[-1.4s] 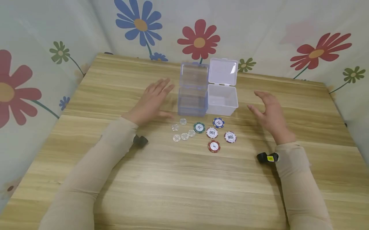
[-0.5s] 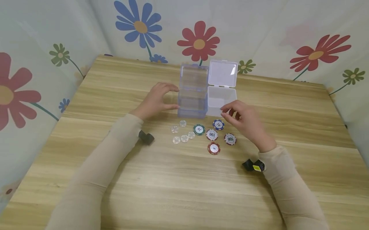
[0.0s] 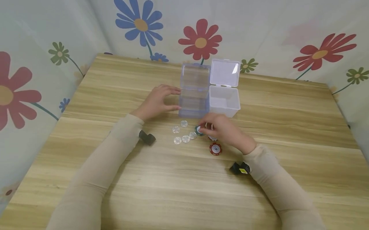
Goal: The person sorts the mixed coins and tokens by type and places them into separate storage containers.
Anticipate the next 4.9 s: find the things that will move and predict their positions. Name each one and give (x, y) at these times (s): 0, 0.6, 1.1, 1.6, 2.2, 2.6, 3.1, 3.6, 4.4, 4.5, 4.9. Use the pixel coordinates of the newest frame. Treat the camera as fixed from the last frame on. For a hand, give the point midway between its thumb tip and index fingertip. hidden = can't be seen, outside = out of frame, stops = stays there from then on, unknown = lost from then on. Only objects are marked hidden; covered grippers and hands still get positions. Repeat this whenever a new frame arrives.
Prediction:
clear round coin: (193, 135) (191, 136) (191, 135) (191, 136) (193, 135) (193, 133) (193, 113) (187, 103) (185, 107) (185, 107) (186, 114)
right hand: (195, 128) (187, 135) (187, 135) (188, 135) (189, 135) (190, 132) (191, 114) (185, 104) (182, 107) stops

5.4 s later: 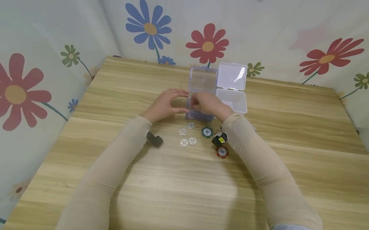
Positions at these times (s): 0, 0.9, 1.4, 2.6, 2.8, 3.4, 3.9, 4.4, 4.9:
clear round coin: (193, 141) (193, 141) (193, 141) (192, 141) (193, 141) (192, 141) (194, 134) (199, 120) (195, 108)
right hand: (189, 108) (191, 111) (191, 129) (189, 141) (189, 140) (189, 140) (192, 134) (196, 121) (194, 109)

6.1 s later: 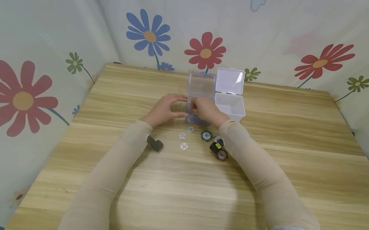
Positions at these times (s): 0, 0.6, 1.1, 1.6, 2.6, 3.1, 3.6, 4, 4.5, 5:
right hand: (188, 111) (188, 111) (187, 110) (186, 107) (189, 110) (188, 123) (186, 126) (186, 128) stops

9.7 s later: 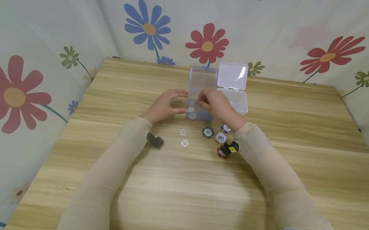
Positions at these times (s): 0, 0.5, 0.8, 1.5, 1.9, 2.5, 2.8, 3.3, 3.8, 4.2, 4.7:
clear round coin: (197, 103) (198, 107) (198, 110) stops
right hand: (195, 103) (195, 107) (195, 109) (195, 110) (195, 108) (193, 105) (193, 109) (188, 121) (184, 127) (181, 129) (180, 131)

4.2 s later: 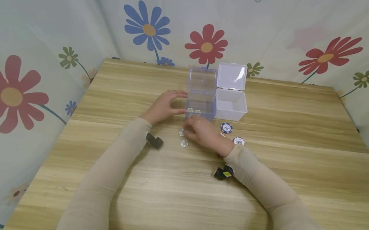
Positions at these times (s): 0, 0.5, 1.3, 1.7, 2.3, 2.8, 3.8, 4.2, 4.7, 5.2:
clear flower-shaped coin: (182, 133) (182, 132) (184, 131) (184, 131) (183, 131) (186, 127) (197, 103) (195, 105) (195, 107) (195, 109)
right hand: (181, 129) (179, 131) (180, 131) (181, 130) (181, 130) (184, 125) (194, 102) stops

